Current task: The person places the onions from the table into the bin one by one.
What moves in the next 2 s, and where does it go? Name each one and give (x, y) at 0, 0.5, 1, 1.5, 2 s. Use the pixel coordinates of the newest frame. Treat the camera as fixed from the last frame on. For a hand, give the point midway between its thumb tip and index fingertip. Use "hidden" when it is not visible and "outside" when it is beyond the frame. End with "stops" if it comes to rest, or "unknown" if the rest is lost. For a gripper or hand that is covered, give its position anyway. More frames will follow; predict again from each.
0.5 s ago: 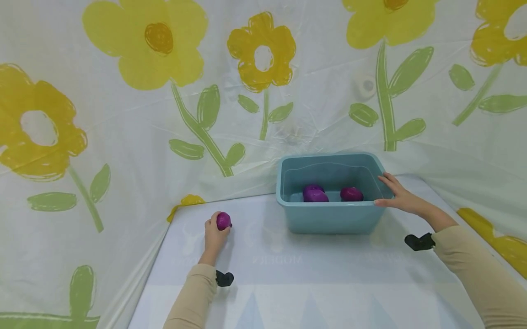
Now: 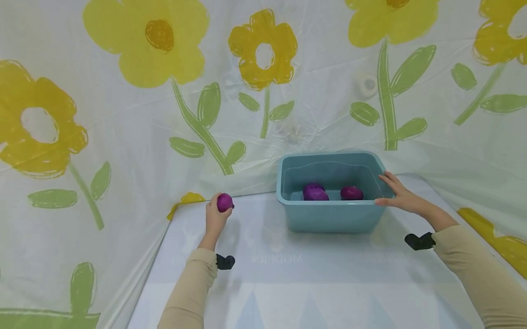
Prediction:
purple onion: (225, 203) (228, 181) (251, 164) (285, 165) (317, 191)
left hand: (224, 202) (227, 179) (251, 162) (285, 163) (304, 168)

